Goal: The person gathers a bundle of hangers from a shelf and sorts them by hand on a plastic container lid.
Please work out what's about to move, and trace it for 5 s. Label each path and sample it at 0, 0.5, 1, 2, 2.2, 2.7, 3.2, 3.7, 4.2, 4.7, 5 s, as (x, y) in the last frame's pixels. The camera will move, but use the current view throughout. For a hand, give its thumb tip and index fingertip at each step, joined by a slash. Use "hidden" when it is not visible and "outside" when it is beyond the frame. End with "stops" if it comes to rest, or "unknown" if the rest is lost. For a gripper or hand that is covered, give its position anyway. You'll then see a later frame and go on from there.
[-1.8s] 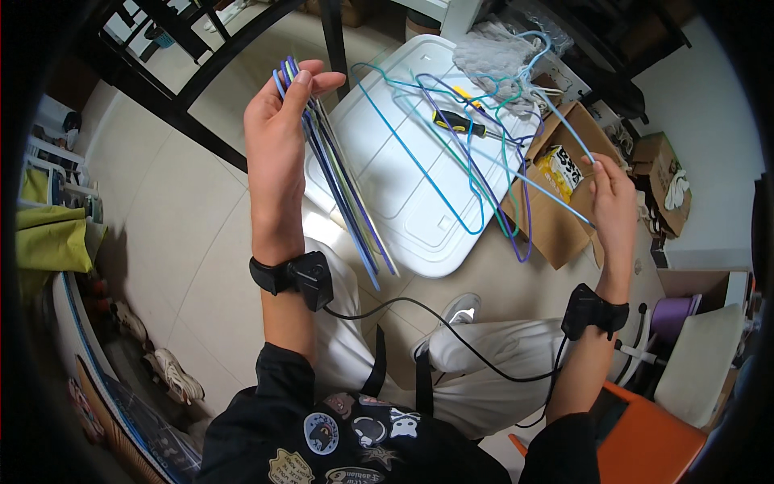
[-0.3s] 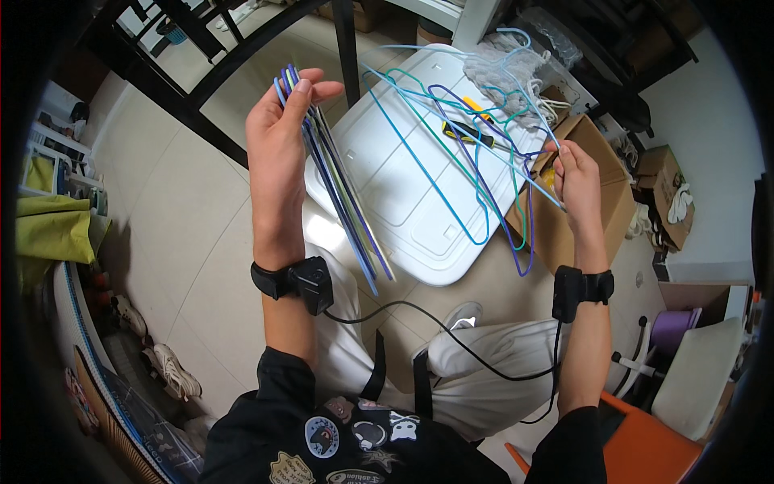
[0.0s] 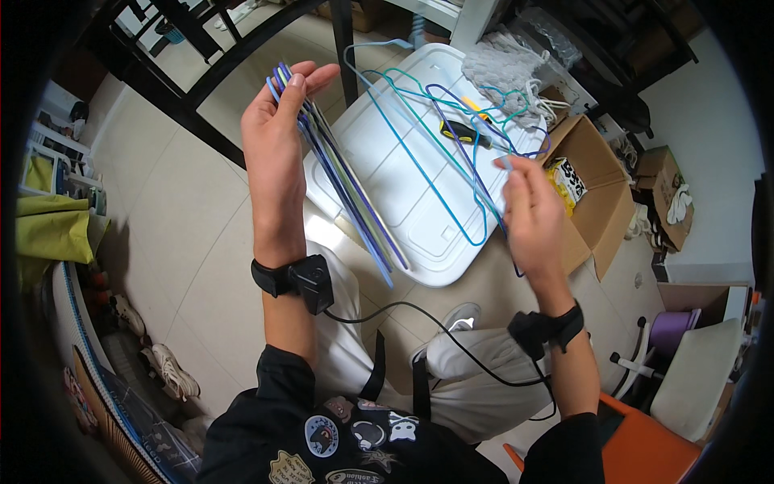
bundle of colored hangers: (343, 181) (343, 179) (337, 178) (350, 185) (353, 191) (351, 189) (344, 189) (344, 192) (351, 187) (390, 194) (398, 191)
light blue hanger: (429, 109) (362, 154) (349, 161) (362, 178) (368, 187) (367, 190) (359, 187) (360, 189) (364, 185) hidden hidden
purple hanger: (492, 163) (492, 163) (492, 163) (492, 163) (492, 163) (492, 163) (494, 165) (528, 153) (543, 123) (410, 145) (411, 149)
left hand: (295, 74)/(312, 66) (280, 75)/(297, 65) (264, 75)/(281, 66) (310, 73)/(329, 66) (318, 75)/(339, 69) (312, 71)/(331, 64) (304, 72)/(319, 64) (312, 74)/(327, 67) (318, 73)/(331, 65) (354, 75)/(367, 65) (359, 77)/(371, 66)
right hand: (514, 175)/(502, 169) (443, 219)/(440, 207) (432, 228)/(430, 215) (402, 256)/(409, 247) (403, 253)/(406, 240) (515, 222)/(528, 218) (524, 214)/(531, 201) (567, 177)/(569, 156) (596, 180)/(596, 147) (473, 210)/(460, 177) (462, 210)/(446, 177)

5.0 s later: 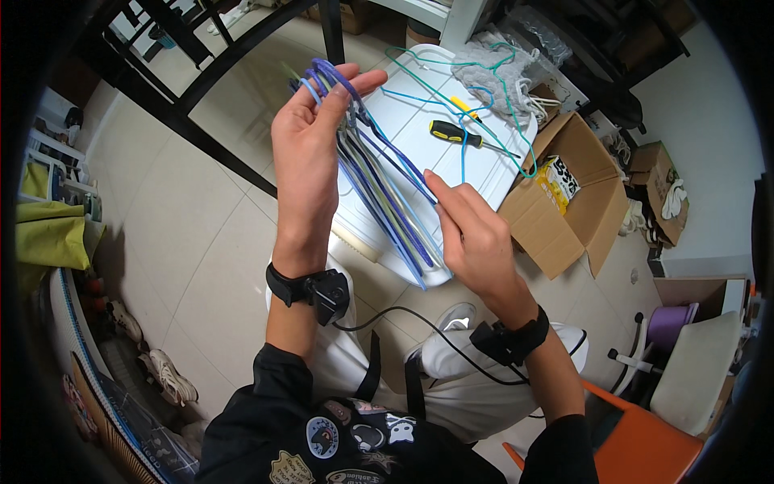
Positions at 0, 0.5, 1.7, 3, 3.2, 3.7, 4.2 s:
bundle of colored hangers: (382, 191) (383, 190) (370, 194) (334, 193) (327, 195) (353, 185) (313, 173)
purple hanger: (389, 148) (391, 162) (382, 183) (347, 178) (341, 187) (372, 169) (324, 151)
green hanger: (478, 100) (478, 100) (478, 100) (477, 96) (483, 86) (411, 130) (355, 147)
left hand: (341, 80)/(353, 68) (347, 81)/(363, 66) (349, 83)/(361, 77) (286, 85)/(296, 73) (292, 80)/(303, 69) (305, 72)/(316, 64) (233, 82)/(244, 73)
right hand: (448, 208)/(431, 176) (445, 209)/(430, 178) (420, 225)/(415, 184) (508, 157)/(506, 157) (522, 145)/(516, 141) (484, 216)/(485, 208) (479, 227)/(473, 224)

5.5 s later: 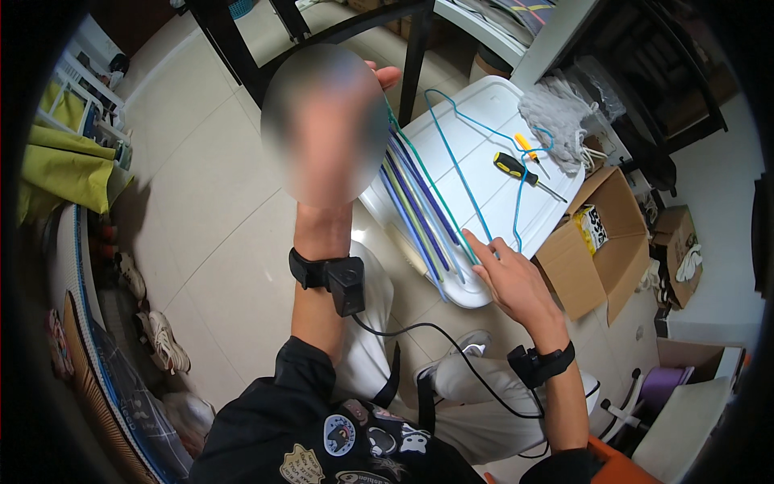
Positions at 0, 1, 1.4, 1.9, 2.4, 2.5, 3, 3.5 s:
bundle of colored hangers: (414, 203) (398, 197) (397, 195) (403, 190) (425, 196) (425, 196) (401, 188) (402, 194)
green hanger: (431, 177) (416, 190) (420, 187) (423, 186) (441, 190) (440, 188) (417, 181) (414, 181)
bright blue hanger: (484, 169) (484, 169) (487, 179) (520, 157) (445, 176) (445, 175) (424, 174) (427, 170)
left hand: (364, 75)/(370, 67) (366, 72)/(374, 66) (356, 70)/(366, 65) (363, 72)/(370, 65) (381, 72)/(385, 64) (378, 71)/(383, 63) (343, 69)/(354, 65) (341, 70)/(355, 64)
right hand: (480, 270)/(474, 237) (517, 261)/(526, 252) (522, 259)/(527, 250) (573, 231)/(567, 219) (531, 261)/(523, 255) (531, 259)/(522, 254) stops

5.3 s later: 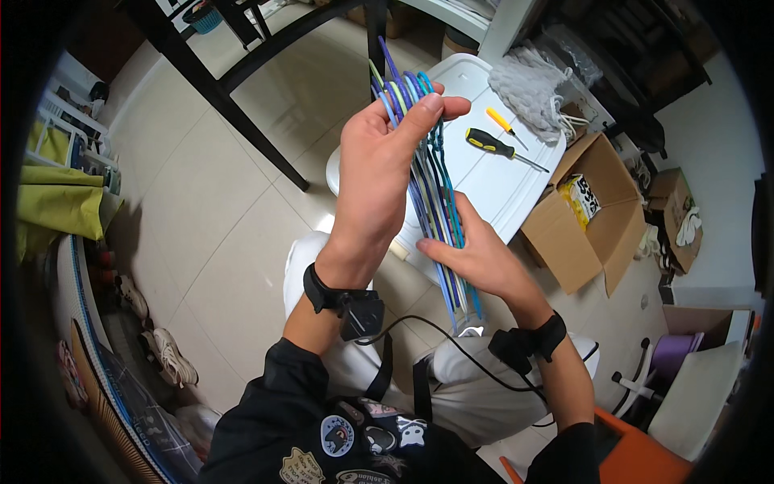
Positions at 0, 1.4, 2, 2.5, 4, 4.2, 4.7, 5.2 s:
bundle of colored hangers: (433, 200) (446, 202) (427, 186) (415, 178) (445, 176) (451, 182) (464, 175) (462, 178)
bright blue hanger: (450, 194) (463, 203) hidden hidden hidden hidden hidden hidden
left hand: (433, 95)/(440, 93) (443, 102)/(485, 113) (484, 132)/(492, 121) (493, 144)/(495, 127) (399, 157)/(432, 103) (411, 171)/(451, 141) (432, 159)/(452, 140) (417, 174)/(422, 163)
right hand: (422, 246)/(440, 203) (418, 246)/(432, 249) (438, 246)/(443, 256) (438, 243)/(444, 254) (468, 222)/(474, 223) (475, 225)/(481, 224) (495, 218)/(499, 219) (495, 221)/(499, 212)

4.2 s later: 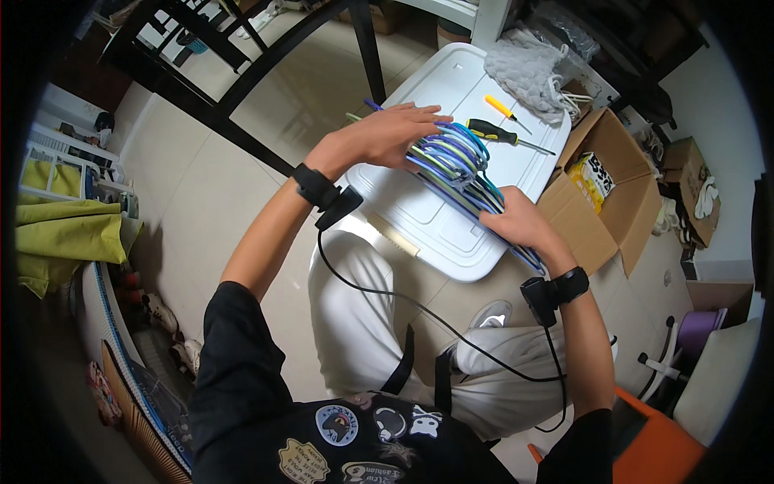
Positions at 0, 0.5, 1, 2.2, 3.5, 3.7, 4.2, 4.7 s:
bundle of colored hangers: (455, 175) (467, 168) (466, 170) (453, 169) (452, 162) (451, 162) (445, 162) (451, 152)
left hand: (415, 169)/(450, 135) (434, 155)/(453, 133) (422, 171)/(426, 159) (408, 162)/(404, 148) (410, 156)/(407, 150) (412, 156)/(407, 149) (381, 147)/(382, 139) (378, 143)/(383, 127)
right hand: (483, 217)/(490, 215) (502, 208)/(507, 209) (502, 211)/(507, 201) (488, 198)/(502, 173) (486, 198)/(497, 155) (477, 190)/(489, 152) (473, 184)/(486, 156) (485, 164)/(492, 143)

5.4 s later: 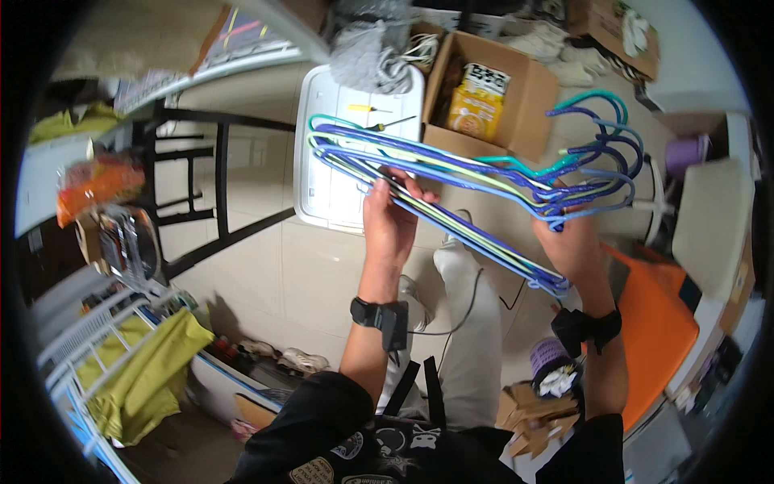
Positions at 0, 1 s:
bundle of colored hangers: (484, 191) outside
right hand: (532, 218)/(537, 209) outside

